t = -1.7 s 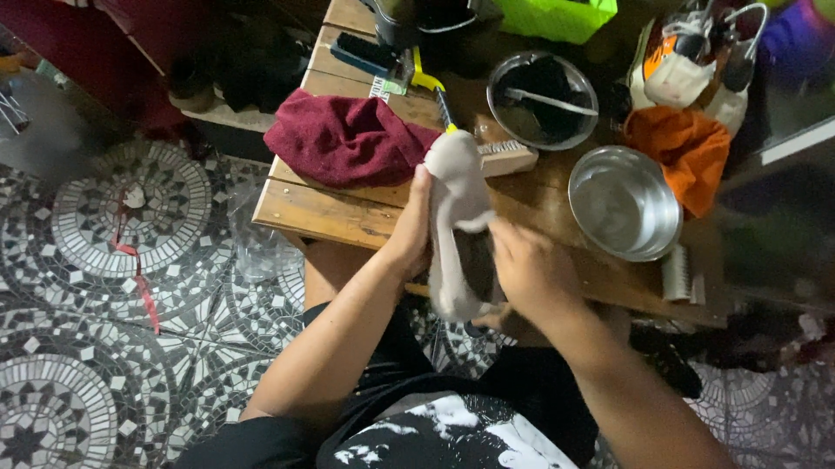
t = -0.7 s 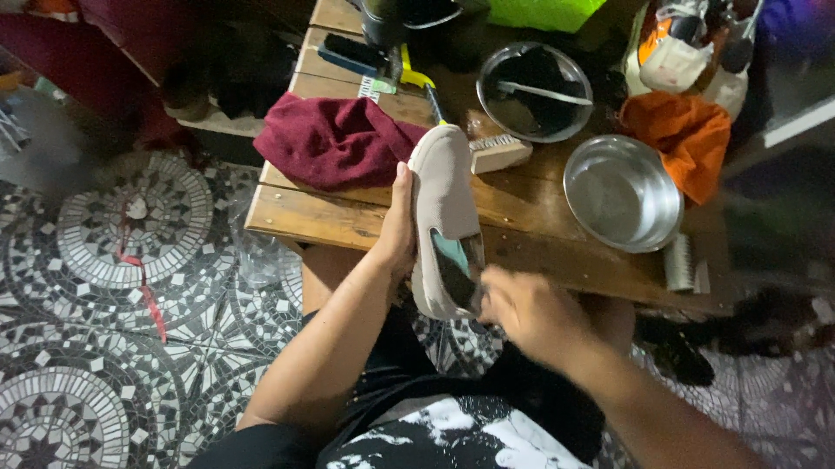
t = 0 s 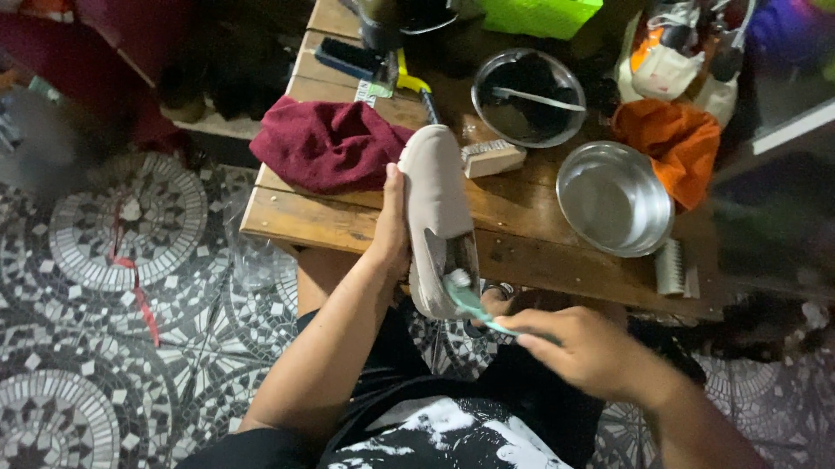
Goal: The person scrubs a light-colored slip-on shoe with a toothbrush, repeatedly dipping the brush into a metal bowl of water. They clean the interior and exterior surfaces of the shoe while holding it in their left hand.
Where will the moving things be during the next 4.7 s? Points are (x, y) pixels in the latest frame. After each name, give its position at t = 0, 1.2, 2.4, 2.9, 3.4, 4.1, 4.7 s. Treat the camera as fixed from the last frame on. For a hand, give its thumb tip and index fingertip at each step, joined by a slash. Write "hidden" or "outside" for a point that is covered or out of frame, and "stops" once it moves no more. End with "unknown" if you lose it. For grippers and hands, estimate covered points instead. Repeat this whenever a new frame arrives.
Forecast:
light beige slip-on shoe: (438, 221) (436, 221) (436, 219) (432, 213) (429, 205) (422, 198) (426, 204)
teal long-handled brush: (493, 320) (521, 133) (576, 127) (564, 233) hidden hidden (504, 303)
left hand: (392, 170)/(436, 167) (393, 159)/(438, 164) (390, 165)/(434, 164) (378, 169)/(436, 163) (387, 163)/(440, 162) (391, 173)/(440, 168) (388, 135)/(430, 148)
right hand: (519, 343)/(495, 327) (528, 137)/(520, 132) (580, 121)/(566, 111) (580, 241)/(556, 230) (469, 242)/(461, 226) (436, 225)/(443, 239) (538, 317)/(504, 304)

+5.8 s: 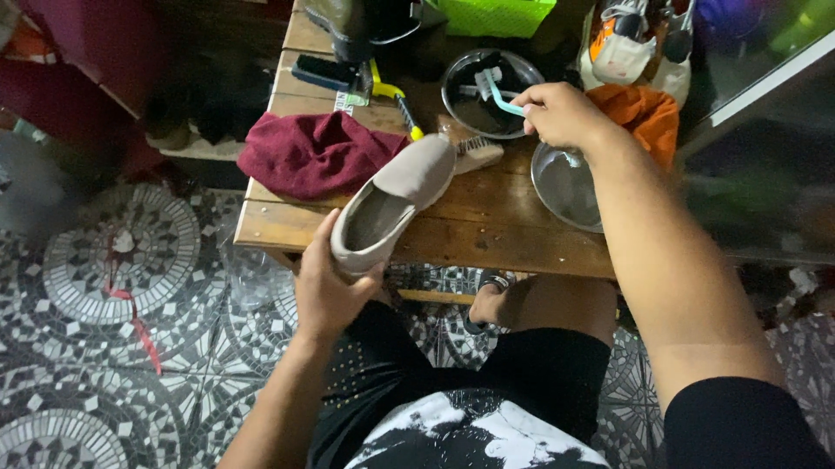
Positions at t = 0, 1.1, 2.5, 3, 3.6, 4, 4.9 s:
light beige slip-on shoe: (394, 199) (443, 220) (442, 210) (442, 220) (440, 220) (446, 221) (448, 209)
teal long-handled brush: (519, 111) (467, 215) (433, 240) (441, 253) (438, 255) (457, 248) (520, 127)
left hand: (376, 269)/(338, 214) (394, 247)/(392, 170) (402, 255)/(395, 184) (403, 244)/(397, 181) (393, 228)/(395, 174) (403, 238)/(392, 169) (375, 220)/(375, 165)
right hand: (526, 106)/(510, 109) (498, 222)/(480, 216) (435, 243)/(430, 248) (456, 259)/(438, 258) (448, 262)/(443, 263) (497, 250)/(460, 250) (531, 137)/(508, 128)

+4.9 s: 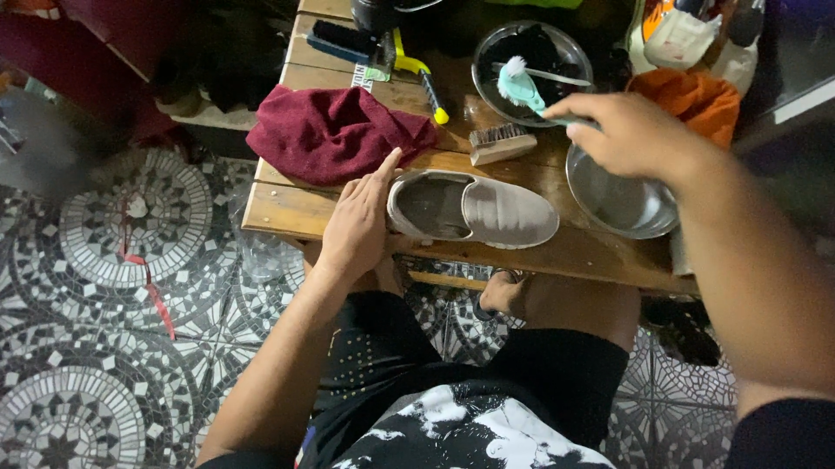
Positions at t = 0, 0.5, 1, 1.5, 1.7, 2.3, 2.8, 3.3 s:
teal long-handled brush: (558, 117) (533, 111) (615, 69) (723, 16) (783, 10) (823, 19) (524, 157) (453, 237)
left hand: (391, 212)/(394, 153) (425, 242)/(397, 155) (427, 242)/(395, 151) (428, 241)/(395, 149) (425, 241)/(399, 150) (422, 241)/(396, 150) (421, 219)/(391, 147) (389, 199)/(388, 142)
right hand: (571, 130)/(544, 117) (537, 120)/(521, 117) (612, 64)/(586, 56) outside/(683, 21) outside (659, 23)/(645, 35) (552, 163)/(517, 150) (448, 231)/(429, 239)

